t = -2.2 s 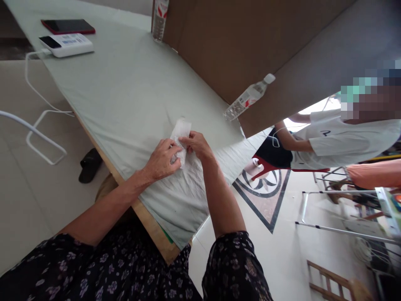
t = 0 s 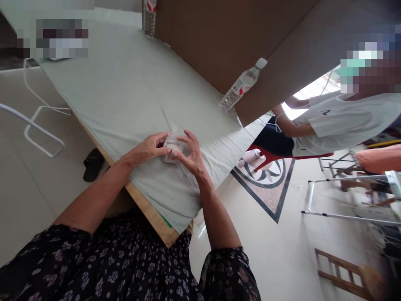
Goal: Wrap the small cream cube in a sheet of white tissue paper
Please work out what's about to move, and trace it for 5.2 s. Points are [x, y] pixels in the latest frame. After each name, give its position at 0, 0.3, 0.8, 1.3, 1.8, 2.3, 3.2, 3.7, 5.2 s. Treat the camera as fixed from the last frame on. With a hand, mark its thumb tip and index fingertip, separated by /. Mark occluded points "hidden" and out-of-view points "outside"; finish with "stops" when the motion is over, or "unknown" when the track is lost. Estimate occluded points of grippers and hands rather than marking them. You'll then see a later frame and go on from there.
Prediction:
small cream cube with red print: [172, 153] [171, 153] [170, 157] [168, 156] [168, 154] [165, 153] [169, 150] [168, 148] [166, 145]
white tissue paper sheet: [174, 148] [173, 147] [173, 151] [170, 152] [170, 147] [168, 148] [169, 148] [169, 148] [166, 145]
left hand: [174, 151]/[179, 140] [173, 151]/[177, 138] [172, 141]/[169, 144] [168, 142]/[167, 140] [167, 149]/[170, 131] [167, 147]/[168, 130] [167, 143]/[167, 129] [167, 142]/[169, 131] [163, 151]/[165, 127]
right hand: [173, 152]/[177, 140] [168, 153]/[172, 145] [168, 151]/[171, 148] [167, 149]/[177, 137] [167, 147]/[179, 134] [168, 146]/[175, 134] [171, 137]/[169, 140] [171, 153]/[173, 142] [166, 152]/[171, 136]

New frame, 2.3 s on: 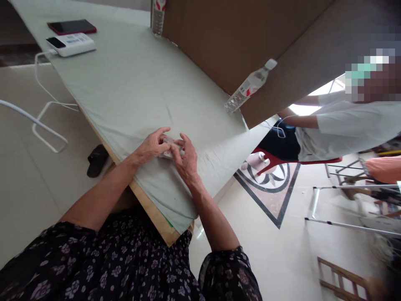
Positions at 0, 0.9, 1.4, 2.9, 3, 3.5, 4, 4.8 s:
small cream cube with red print: [169, 151] [172, 148] [172, 147] [169, 144] [169, 143] [166, 142] [171, 143] [169, 149]
white tissue paper sheet: [171, 147] [172, 147] [172, 147] [169, 144] [170, 143] [168, 142] [174, 138] [176, 138]
right hand: [171, 145]/[178, 133] [174, 136]/[172, 139] [174, 151]/[176, 141] [169, 151]/[175, 135] [171, 149]/[175, 136] [172, 140]/[169, 143] [182, 117]/[178, 120] [184, 122]/[188, 126]

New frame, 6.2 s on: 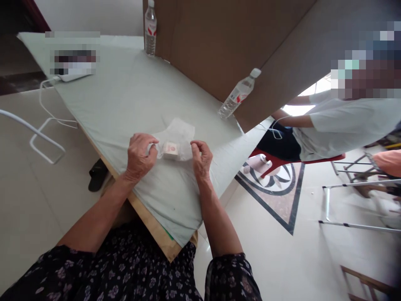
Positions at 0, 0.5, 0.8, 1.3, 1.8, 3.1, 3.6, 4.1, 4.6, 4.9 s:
small cream cube with red print: [171, 150] [171, 150] [171, 150] [176, 149] [208, 147] [198, 145] [169, 148] stops
white tissue paper sheet: [174, 140] [171, 140] [171, 147] [167, 146] [167, 146] [167, 146] [167, 146] [167, 146] [167, 145] [167, 138]
left hand: [154, 146]/[158, 144] [159, 140]/[161, 136] [160, 152]/[160, 153] [164, 170]/[163, 145] [166, 160]/[165, 141] [165, 169]/[163, 142] [164, 169]/[163, 141] [164, 169]/[162, 141] [156, 163]/[160, 142] [164, 157]/[164, 151]
right hand: [195, 143]/[192, 143] [182, 147]/[183, 141] [178, 163]/[175, 162] [176, 153]/[178, 138] [198, 150]/[203, 139] [195, 149]/[201, 141] [169, 154]/[170, 143] [170, 156]/[173, 141] [171, 169]/[168, 171] [174, 154]/[173, 157]

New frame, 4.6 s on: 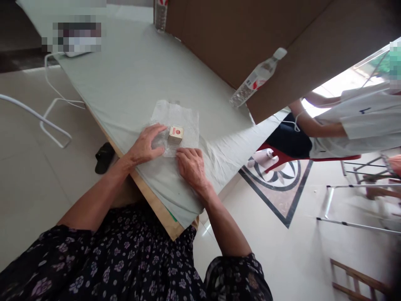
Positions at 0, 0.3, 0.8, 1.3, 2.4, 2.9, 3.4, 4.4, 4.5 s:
white tissue paper sheet: [175, 130] [175, 122] [182, 121] [181, 126] [181, 127] [178, 127] [177, 127] [183, 127] [183, 127]
left hand: [163, 148]/[167, 127] [171, 143]/[171, 137] [176, 131]/[173, 132] [175, 135]/[170, 136] [174, 133]/[170, 136] [159, 133]/[161, 130] [158, 134]/[149, 126] [167, 130]/[166, 133] [168, 130]/[167, 133]
right hand: [178, 155]/[174, 158] [181, 141]/[180, 143] [181, 131]/[182, 136] [181, 133]/[182, 138] [176, 143]/[170, 141] [171, 144]/[168, 137] [169, 142]/[167, 139] stops

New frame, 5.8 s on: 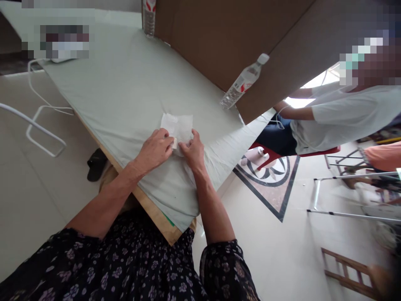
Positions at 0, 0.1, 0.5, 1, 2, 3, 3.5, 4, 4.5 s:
white tissue paper sheet: [177, 131] [176, 131] [175, 130] [173, 129] [172, 132] [173, 132] [174, 131] [174, 127] [171, 148]
left hand: [168, 145]/[172, 146] [168, 145]/[172, 146] [169, 145]/[173, 145] [169, 144]/[174, 133] [170, 144]/[169, 140] [171, 145]/[173, 130] [171, 145]/[177, 134] [169, 146]/[169, 134] [171, 147]/[167, 139]
right hand: [180, 142]/[190, 130] [182, 143]/[190, 129] [178, 135]/[184, 124] [174, 137]/[180, 124] [184, 138]/[184, 124] [177, 125]/[179, 122] [171, 126]/[175, 122] [173, 122]/[173, 124] [172, 144]/[169, 143]

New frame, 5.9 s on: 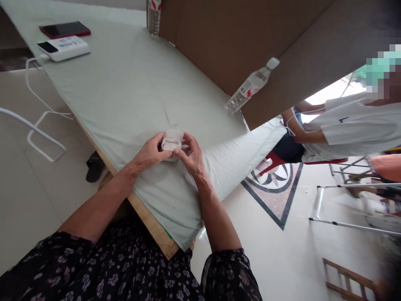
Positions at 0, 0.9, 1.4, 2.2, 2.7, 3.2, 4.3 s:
white tissue paper sheet: [172, 144] [174, 145] [172, 146] [170, 150] [171, 152] [170, 152] [172, 147]
left hand: [172, 152]/[175, 137] [173, 155]/[174, 133] [173, 151]/[174, 135] [169, 151]/[166, 130] [170, 150]/[167, 129] [168, 142]/[169, 130] [164, 142]/[163, 127]
right hand: [174, 149]/[180, 135] [169, 150]/[169, 145] [174, 150]/[181, 131] [174, 146]/[177, 137] [170, 133]/[171, 127] [172, 145]/[170, 144] [166, 153]/[176, 135]

